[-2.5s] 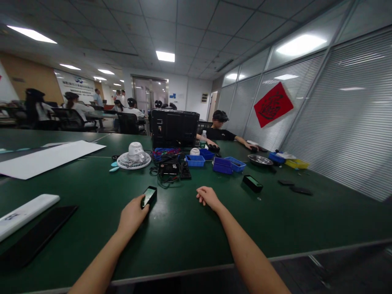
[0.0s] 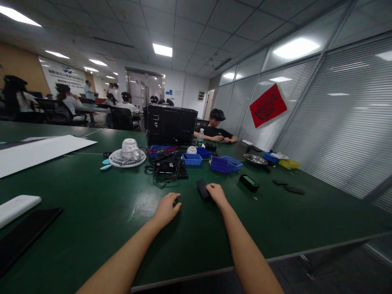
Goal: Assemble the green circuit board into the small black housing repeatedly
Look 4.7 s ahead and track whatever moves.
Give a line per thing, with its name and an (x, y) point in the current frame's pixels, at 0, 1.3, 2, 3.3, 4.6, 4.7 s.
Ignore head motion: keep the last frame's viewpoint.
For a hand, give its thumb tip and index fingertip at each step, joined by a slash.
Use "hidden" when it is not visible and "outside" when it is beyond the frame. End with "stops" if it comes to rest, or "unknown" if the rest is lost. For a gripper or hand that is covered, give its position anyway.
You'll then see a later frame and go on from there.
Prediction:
small black housing: (203, 189) (211, 188) (214, 174) (195, 191) (187, 192) (188, 191)
green circuit board: hidden hidden (211, 191) (211, 186) (203, 189) (203, 190)
left hand: (179, 204)/(181, 196) (179, 205)/(181, 197) (179, 205)/(181, 198) (202, 204)/(203, 198) (189, 201)/(190, 201) (189, 202)/(190, 200)
right hand: (207, 187)/(205, 188) (213, 182)/(216, 187) (212, 179)/(218, 173) (210, 190)/(214, 190) (202, 194)/(206, 188) (203, 194)/(207, 191)

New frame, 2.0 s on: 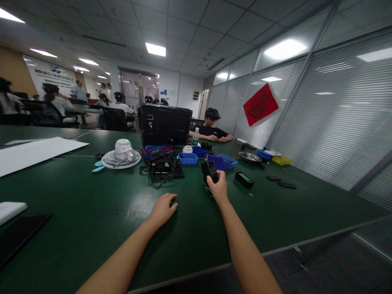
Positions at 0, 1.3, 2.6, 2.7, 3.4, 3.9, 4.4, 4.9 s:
small black housing: (209, 171) (192, 189) (184, 190) stops
green circuit board: (207, 189) (207, 184) (199, 188) (199, 188) (192, 183) (191, 184) (189, 186) (188, 190)
left hand: (176, 204)/(178, 197) (199, 202)/(199, 196) (185, 200)/(187, 199) (185, 200)/(186, 198) (190, 203)/(187, 197) (190, 203)/(188, 198) (190, 201)/(188, 199) (190, 200)/(186, 191)
right hand: (208, 176)/(214, 171) (207, 187)/(211, 188) (199, 192)/(203, 186) (200, 192)/(204, 189) (194, 181)/(195, 180) (190, 184)/(194, 182) (187, 188)/(191, 185) (193, 188)/(191, 192)

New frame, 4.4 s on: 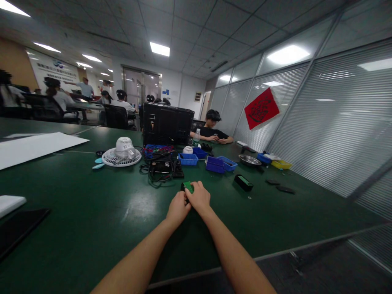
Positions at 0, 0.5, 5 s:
small black housing: (185, 190) (186, 191) (139, 197)
green circuit board: (188, 187) (187, 190) (139, 198)
left hand: (189, 202)/(188, 200) (189, 201)/(185, 191) unknown
right hand: (187, 189)/(191, 186) (192, 189)/(190, 193) (131, 211)/(144, 191)

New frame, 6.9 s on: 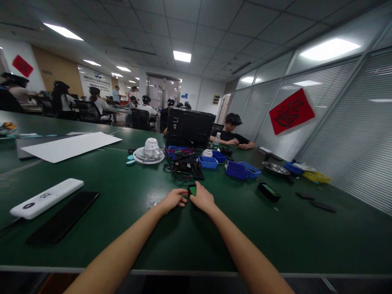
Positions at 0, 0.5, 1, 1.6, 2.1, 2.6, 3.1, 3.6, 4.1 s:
small black housing: (192, 192) (221, 193) (225, 195) (226, 191) (234, 194) (237, 185) (240, 174) (217, 187) (216, 190)
green circuit board: (193, 190) hidden hidden hidden hidden hidden (238, 194) (238, 194) (234, 190)
left hand: (184, 200)/(188, 192) (177, 189)/(178, 185) (177, 190)/(178, 186) (176, 190)/(178, 186) (176, 190)/(178, 186) (176, 190)/(178, 186) (177, 190)/(178, 186) (191, 197)/(195, 194) (208, 201)/(213, 190)
right hand: (192, 195)/(196, 182) (223, 189)/(224, 189) (223, 189)/(229, 187) (225, 191)/(229, 186) (235, 189)/(234, 193) unknown

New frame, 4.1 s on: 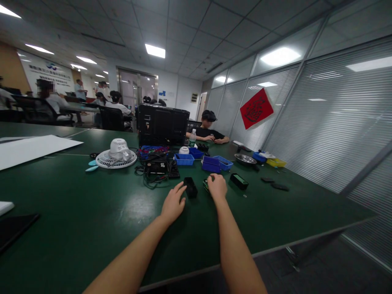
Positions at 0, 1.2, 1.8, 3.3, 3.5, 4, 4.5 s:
green circuit board: (206, 185) (204, 185) (198, 189) (192, 184) stops
left hand: (183, 199)/(187, 187) (189, 203)/(190, 201) (188, 204)/(190, 198) (184, 199)/(183, 195) stops
right hand: (209, 178)/(209, 177) (209, 183)/(212, 187) (199, 186)/(204, 185) (192, 188)/(197, 188) stops

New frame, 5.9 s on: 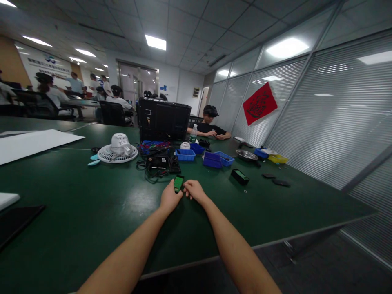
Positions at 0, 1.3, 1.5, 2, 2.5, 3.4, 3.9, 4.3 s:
small black housing: (179, 184) (93, 191) (94, 191) (102, 192) (103, 192) (145, 192) (177, 189) (180, 181)
green circuit board: (178, 183) (92, 191) (93, 190) hidden hidden hidden hidden hidden
left hand: (180, 191)/(176, 181) (100, 194)/(76, 189) (99, 195)/(78, 188) (90, 190)/(92, 194) (91, 191)/(92, 196) (141, 191)/(139, 193) (159, 186)/(162, 185) (155, 186)/(157, 184)
right hand: (185, 185)/(183, 187) (188, 180)/(187, 183) (188, 179)/(185, 181) (186, 180)/(185, 182) (186, 181)/(183, 182) (185, 182)/(182, 183) (183, 176)/(183, 177) (177, 190)/(177, 183)

